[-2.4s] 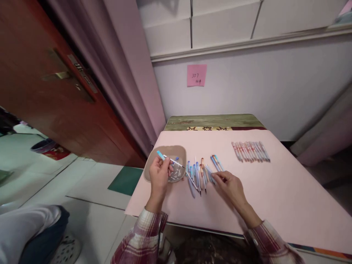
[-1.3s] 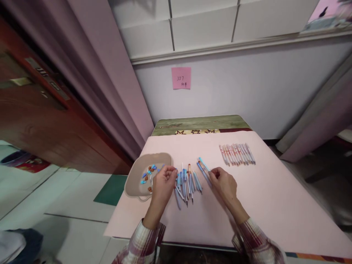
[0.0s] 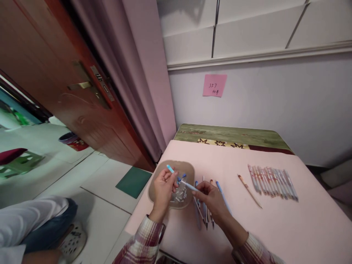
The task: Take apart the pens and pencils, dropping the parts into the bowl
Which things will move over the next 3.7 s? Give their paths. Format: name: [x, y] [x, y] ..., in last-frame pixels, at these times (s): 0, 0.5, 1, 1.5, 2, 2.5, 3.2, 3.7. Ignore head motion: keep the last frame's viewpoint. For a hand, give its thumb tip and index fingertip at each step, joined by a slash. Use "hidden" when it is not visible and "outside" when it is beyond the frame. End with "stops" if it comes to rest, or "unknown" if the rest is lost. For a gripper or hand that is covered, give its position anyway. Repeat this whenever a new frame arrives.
light blue pen: [187, 185] [199, 183] [228, 195] [223, 198] [234, 195] [239, 201] [239, 201] hidden
peach pen with brown top: [250, 191] [250, 191] [250, 191] [250, 191] [250, 191] [250, 191] [219, 179] [189, 182]
left hand: [177, 172]/[174, 167] [178, 175]/[173, 170] [221, 196]/[215, 196] [203, 181]/[200, 187] [179, 174]/[176, 178] [217, 197]/[213, 195] [203, 178]/[200, 176] [190, 178]/[189, 178]
right hand: [192, 191]/[198, 192] [201, 184]/[200, 192] [225, 196]/[222, 197] [221, 210]/[219, 212] [231, 201]/[228, 201] [234, 194]/[233, 194] [228, 187]/[228, 190] [196, 194]/[198, 195]

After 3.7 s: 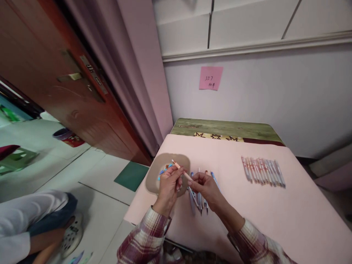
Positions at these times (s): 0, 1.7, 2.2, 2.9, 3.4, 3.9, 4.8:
peach pen with brown top: [183, 172] [187, 177] [188, 174] [184, 174] [223, 184] hidden hidden
left hand: [184, 168]/[183, 168] [169, 168]/[165, 158] [167, 167]/[166, 165] [174, 163]/[173, 169] [221, 178]/[217, 182] [220, 182]/[218, 185] [177, 169]/[179, 170]
right hand: [189, 182]/[192, 184] [189, 181]/[192, 184] [193, 177]/[192, 185] [199, 183]/[198, 191] [228, 187]/[226, 189] [229, 187]/[226, 183] [229, 188]/[227, 186]

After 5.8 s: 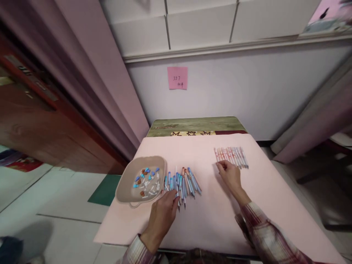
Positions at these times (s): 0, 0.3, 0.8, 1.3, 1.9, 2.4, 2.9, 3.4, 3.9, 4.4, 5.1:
white patterned pen: hidden hidden [178, 167] [153, 178] [148, 180] [150, 180] [155, 183] [153, 181] [158, 179] [188, 183] [191, 182]
left hand: [177, 198]/[179, 196] [176, 196]/[177, 193] [169, 176]/[169, 169] [153, 174]/[154, 175] [148, 175]/[148, 176] [148, 175]/[150, 177] [149, 176]/[148, 176] [146, 175]/[145, 176] [153, 179]/[154, 176] [127, 174]/[126, 179] [182, 183]/[179, 185]
right hand: [217, 164]/[217, 167] [218, 162]/[221, 163] [187, 172]/[189, 176] [157, 187]/[164, 189] [155, 181]/[156, 190] [158, 179]/[158, 191] [157, 186]/[161, 184] [160, 184]/[163, 184] [164, 182]/[166, 185] [189, 176]/[187, 181] [193, 187]/[190, 186]

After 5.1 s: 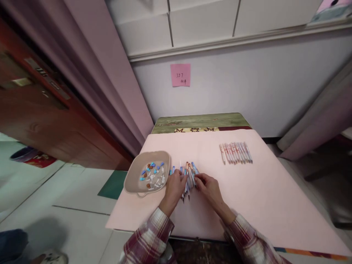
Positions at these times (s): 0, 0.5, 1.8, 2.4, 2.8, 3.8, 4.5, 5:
white patterned pen: hidden hidden [152, 176] [155, 177] [154, 177] [201, 175] hidden hidden
bunch of pen barrels and refills: [186, 179] [186, 179] [186, 179] [186, 179] [186, 179] [186, 179] [189, 176] [185, 169]
left hand: [185, 175]/[183, 178] [187, 173]/[184, 176] [151, 170]/[153, 171] [150, 169]/[153, 172] [149, 169]/[151, 171] [195, 175]/[191, 185] [207, 185]/[211, 179] [197, 181]/[200, 179]
right hand: [196, 178]/[194, 178] [225, 159]/[228, 161] [159, 177]/[161, 186] [156, 182]/[163, 180] [159, 181]/[162, 183] [205, 176]/[204, 180] [206, 172]/[207, 172] [196, 165]/[194, 161]

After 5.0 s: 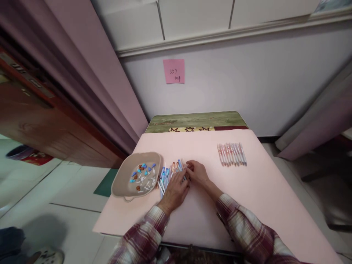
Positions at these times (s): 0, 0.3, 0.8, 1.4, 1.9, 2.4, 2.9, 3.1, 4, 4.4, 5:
bunch of pen barrels and refills: [171, 176] [169, 173] [168, 168] stops
left hand: [187, 186]/[190, 184] [186, 188]/[189, 183] [181, 180]/[183, 180] [178, 159]/[178, 159] [179, 160]/[178, 162] [179, 160]/[179, 163] [177, 159]/[176, 161] [173, 157]/[172, 160] [151, 158]/[147, 158] [185, 166]/[181, 166] [189, 169]/[184, 170]
right hand: [188, 169]/[186, 164] [187, 165]/[186, 164] [221, 157]/[225, 157] [185, 163]/[180, 175] [183, 168]/[184, 173] [185, 166]/[183, 176] [184, 171]/[187, 175] [186, 173]/[192, 173] [195, 170]/[196, 177] [193, 172]/[192, 176] [223, 159]/[226, 161]

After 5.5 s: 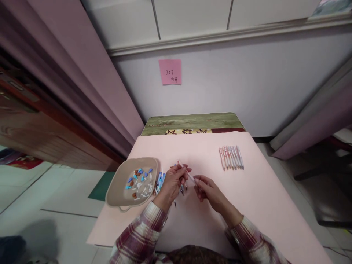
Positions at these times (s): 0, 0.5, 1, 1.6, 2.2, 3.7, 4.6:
pale pink patterned pen: hidden hidden hidden hidden hidden [224, 155] [190, 173]
left hand: [188, 168]/[187, 167] [187, 167]/[187, 169] [187, 167]/[187, 169] [185, 167]/[184, 171] [181, 166]/[178, 168] [194, 187]/[189, 194] [188, 167]/[188, 170]
right hand: [195, 180]/[193, 185] [196, 176]/[193, 186] [195, 177]/[191, 185] [191, 183]/[196, 185] [193, 183]/[197, 186] [223, 164]/[227, 166] [194, 183]/[198, 182]

